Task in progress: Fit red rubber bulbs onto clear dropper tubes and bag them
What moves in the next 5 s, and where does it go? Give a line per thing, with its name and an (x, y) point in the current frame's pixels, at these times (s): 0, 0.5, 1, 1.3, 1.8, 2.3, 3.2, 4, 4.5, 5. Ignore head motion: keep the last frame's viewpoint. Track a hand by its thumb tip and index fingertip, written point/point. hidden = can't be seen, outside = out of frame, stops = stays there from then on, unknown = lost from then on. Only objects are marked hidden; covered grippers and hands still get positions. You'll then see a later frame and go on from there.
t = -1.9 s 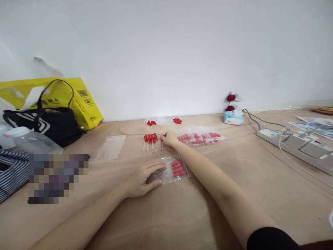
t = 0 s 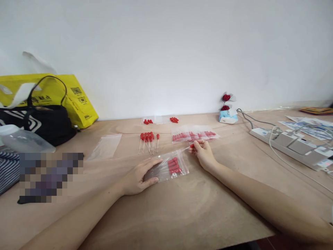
clear dropper with red bulb: (185, 149) (170, 158) (165, 160) (164, 161) hidden hidden hidden hidden hidden hidden
clear zip bag of red droppers: (168, 167) (168, 167) (167, 166) (167, 167) (169, 167) (178, 153) (175, 139) stops
empty clear zip bag: (106, 146) (106, 146) (106, 146) (106, 146) (106, 146) (106, 146) (106, 146) (116, 133) (181, 157) (169, 164)
left hand: (157, 179)/(163, 161) (157, 178)/(163, 160) (157, 178)/(163, 160) (157, 178)/(164, 162) (157, 180)/(165, 165) (155, 175)/(162, 160) (154, 171)/(159, 162) (117, 143)/(119, 138) (154, 156)/(161, 154) (160, 161)/(159, 158)
right hand: (193, 140)/(197, 143) (178, 156)/(178, 154) (173, 155)/(174, 158) (176, 155)/(177, 158) (174, 158)/(175, 160) (187, 143)/(188, 145) (175, 139)/(183, 136) (179, 147)/(180, 148) (176, 152)/(175, 152) (167, 172)/(169, 151)

